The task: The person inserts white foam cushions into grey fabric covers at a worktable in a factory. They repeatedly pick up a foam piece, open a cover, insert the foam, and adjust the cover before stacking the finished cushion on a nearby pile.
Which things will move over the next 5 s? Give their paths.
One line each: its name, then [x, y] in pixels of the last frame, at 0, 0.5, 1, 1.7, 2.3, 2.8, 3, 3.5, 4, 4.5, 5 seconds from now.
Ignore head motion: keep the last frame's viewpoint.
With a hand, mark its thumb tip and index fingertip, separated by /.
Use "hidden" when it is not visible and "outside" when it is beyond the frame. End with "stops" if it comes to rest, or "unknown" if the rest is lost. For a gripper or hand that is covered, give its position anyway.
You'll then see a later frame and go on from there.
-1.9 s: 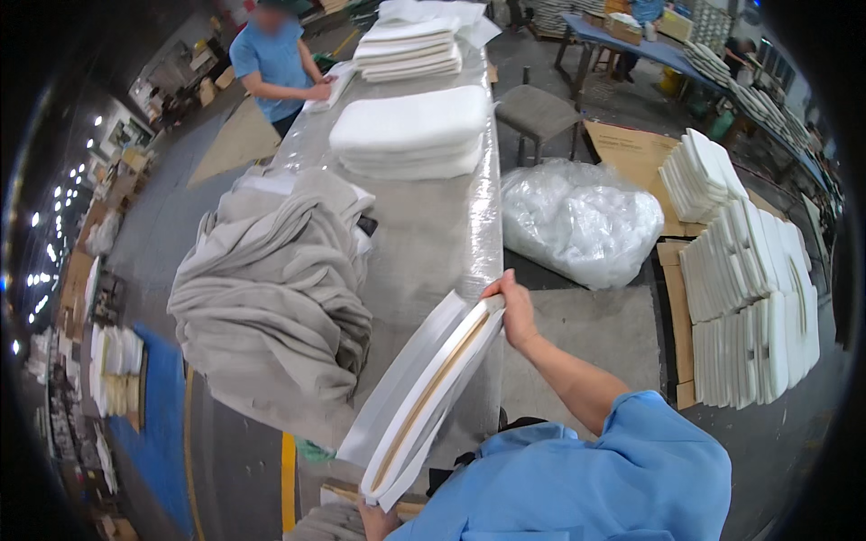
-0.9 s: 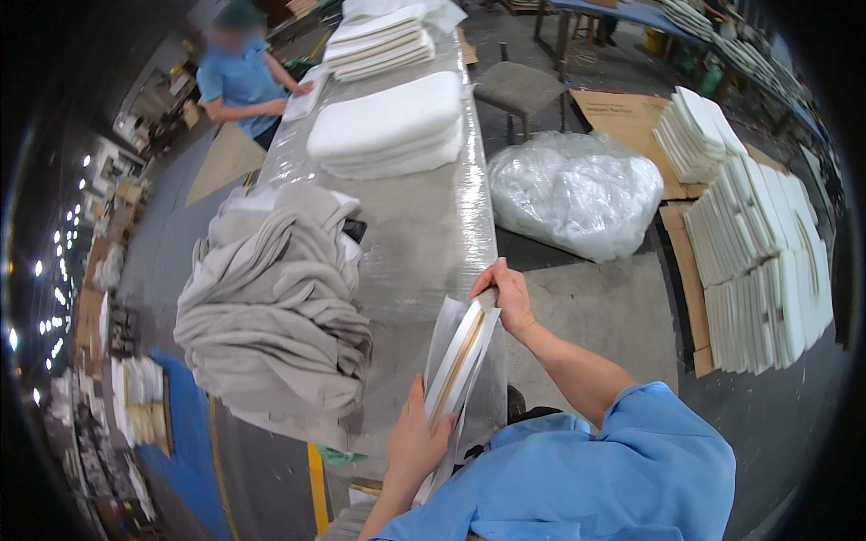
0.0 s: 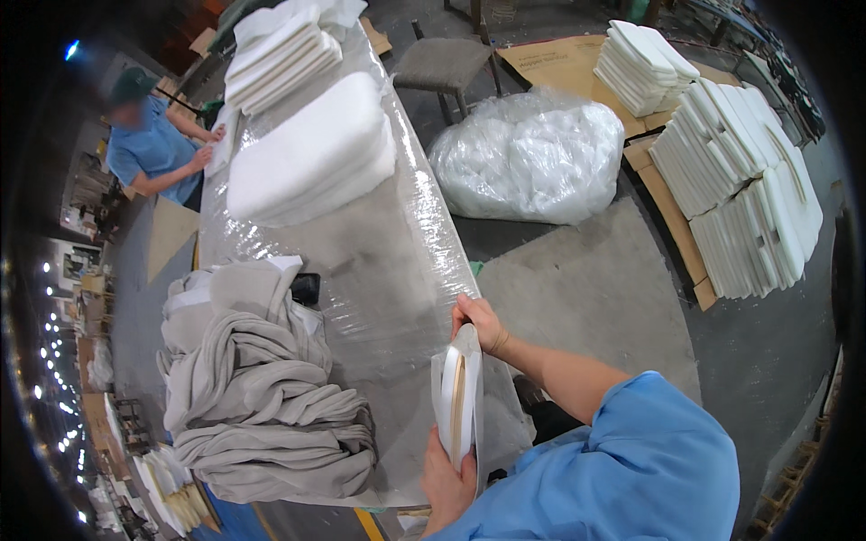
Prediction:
foam cushion in grey fabric cover: [457, 402] [421, 414] [449, 520] [414, 516] [424, 511] [423, 520] [412, 512] [459, 467] [447, 415] [453, 427] [463, 421]
left hand: [465, 457]/[431, 428] [422, 473]/[382, 455] outside/[381, 498] outside/[333, 517] outside outside outside [419, 528]/[415, 514] [463, 482]/[466, 472] [427, 433]/[422, 405] [386, 355]/[394, 344]
right hand: [458, 293]/[454, 331] [441, 241]/[406, 276] [397, 405]/[384, 423] [380, 432]/[372, 428] [437, 398]/[439, 397] [449, 367]/[438, 378] [456, 377]/[444, 383] [456, 338]/[438, 358] [394, 322]/[376, 308] [378, 336]/[361, 325] [373, 334]/[374, 327]

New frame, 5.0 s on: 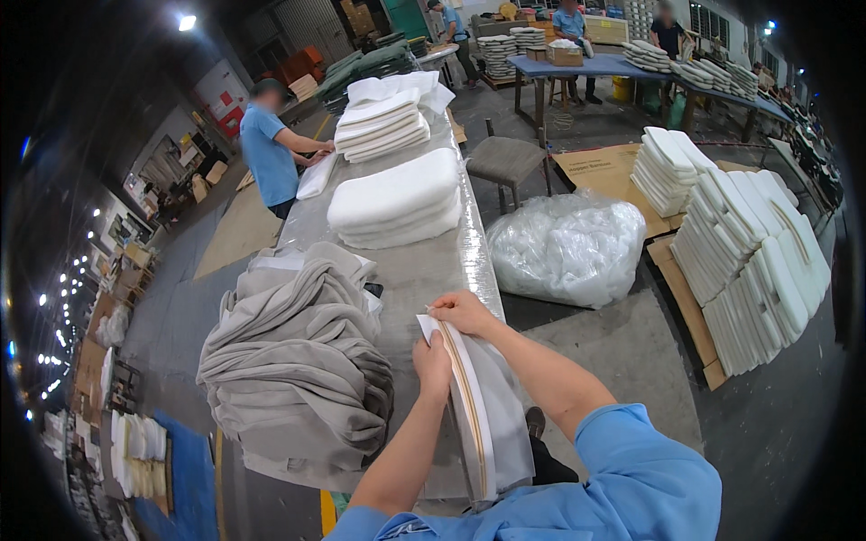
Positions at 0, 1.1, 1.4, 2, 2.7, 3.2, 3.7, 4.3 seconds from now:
foam cushion in grey fabric cover: [478, 406] [478, 394] [470, 379] [458, 377] [478, 387] [480, 379] [493, 378] [409, 454]
left hand: [433, 332]/[439, 332] [440, 327]/[442, 325] [443, 330]/[445, 330] [390, 309]/[401, 297] [438, 297]/[438, 294] [455, 310]/[431, 293] [457, 415]/[458, 416] [342, 476]/[318, 452]
right hand: [429, 311]/[430, 311] [450, 318]/[449, 322] [451, 328]/[451, 327] [465, 308]/[446, 323] [457, 288]/[445, 303] [449, 278]/[436, 297] [497, 252]/[493, 276] [498, 397]/[498, 403]

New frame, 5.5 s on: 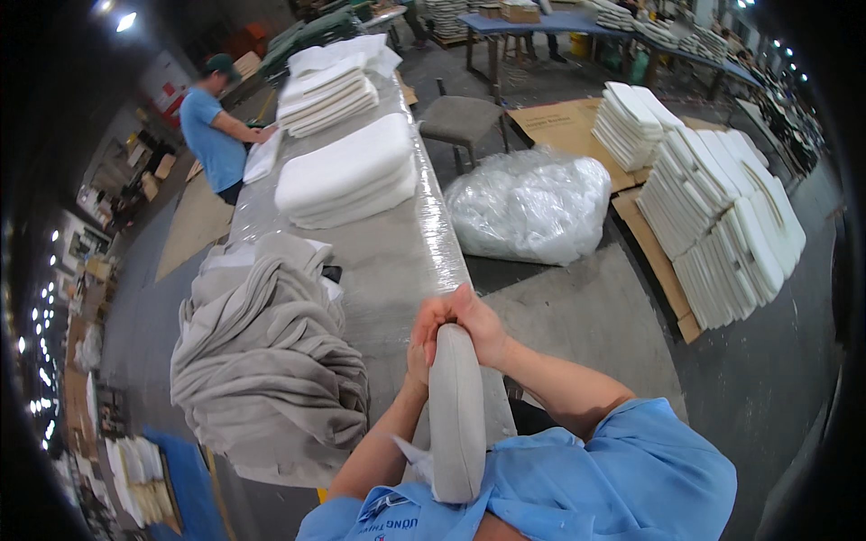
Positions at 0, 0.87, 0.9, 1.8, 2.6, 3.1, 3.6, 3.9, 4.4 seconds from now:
foam cushion in grey fabric cover: [456, 413] [457, 441] [454, 439] [411, 349] [447, 401] [453, 391] [455, 394] [444, 402] [441, 398]
left hand: [443, 322]/[451, 305] [447, 359]/[460, 353] [447, 360]/[460, 353] [381, 367]/[391, 350] [401, 336]/[391, 317] [391, 305]/[390, 294] [390, 309]/[391, 302] [383, 323]/[382, 318] [383, 271]/[387, 277]
right hand: [462, 279]/[422, 342] [452, 335]/[438, 359] [454, 336]/[439, 359] [429, 292]/[409, 303] [399, 334]/[409, 300] [408, 308]/[417, 314] [395, 316]/[404, 319] [389, 330]/[396, 337] [413, 267]/[401, 283]

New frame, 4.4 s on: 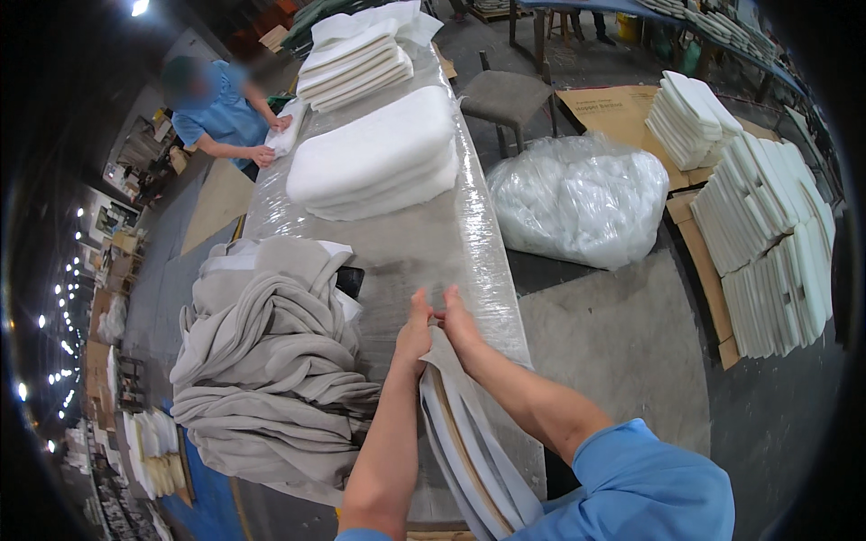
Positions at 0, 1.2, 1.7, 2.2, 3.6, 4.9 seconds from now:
foam cushion in grey fabric cover: [471, 440] [457, 486] outside [415, 512] [471, 421] [455, 432]
left hand: [414, 290]/[420, 291] [399, 493]/[368, 426] outside outside [485, 484]/[500, 483] [393, 369]/[393, 364]
right hand: [452, 283]/[437, 296] [426, 305]/[403, 320] [486, 480]/[473, 456] [510, 414]/[496, 416] [378, 336]/[376, 329] [402, 356]/[396, 354]

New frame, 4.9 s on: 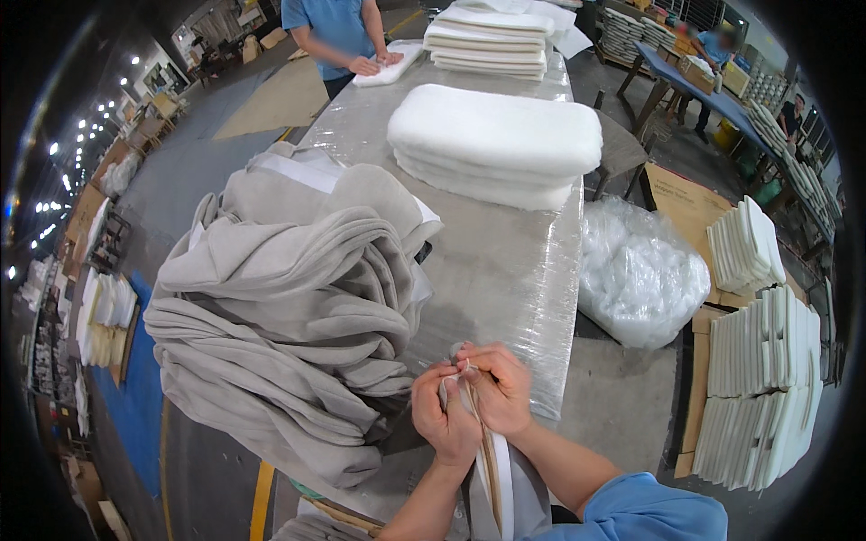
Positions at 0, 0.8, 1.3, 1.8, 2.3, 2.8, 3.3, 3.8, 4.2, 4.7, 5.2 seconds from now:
foam cushion in grey fabric cover: [498, 467] [507, 451] [506, 455] [510, 448] [518, 451] [510, 444] [510, 439] [519, 446] [506, 449] [492, 416] [559, 434]
left hand: [452, 379]/[454, 373] [456, 377]/[455, 386] [446, 303]/[439, 274] [409, 295]/[434, 270] [541, 284]/[565, 279] [432, 284]/[480, 279] [473, 321]/[494, 352] [492, 323]/[508, 353] [477, 316]/[498, 330] [436, 285]/[440, 294] [413, 400]/[421, 406]
right hand: [465, 368]/[462, 364] [477, 254]/[452, 271] [468, 294]/[459, 261] [491, 354]/[476, 335] [484, 372]/[482, 370] [486, 379]/[484, 379] [495, 395]/[491, 398] [501, 390]/[496, 391] [531, 410]/[524, 396] [605, 476]/[580, 465] [650, 427]/[623, 424]

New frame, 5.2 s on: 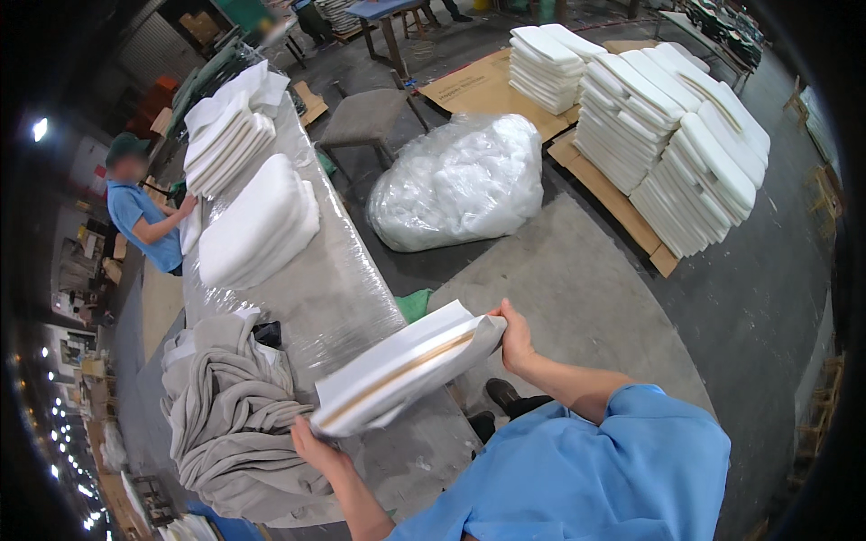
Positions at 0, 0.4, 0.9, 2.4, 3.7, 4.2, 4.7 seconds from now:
foam cushion in grey fabric cover: [406, 372] [387, 444] [400, 440] [424, 416] [387, 361] [381, 387] [395, 402]
left hand: [293, 419]/[306, 420] [356, 531]/[367, 519] [392, 481]/[370, 462] [385, 365]/[387, 366] [248, 356]/[268, 362] [286, 333]/[303, 327] [320, 350]/[297, 341]
right hand: [505, 299]/[480, 316] [413, 340]/[409, 364] [390, 317]/[386, 348] [385, 346]/[390, 356] [486, 355]/[479, 357] [447, 449]/[458, 435] [312, 350]/[302, 339]

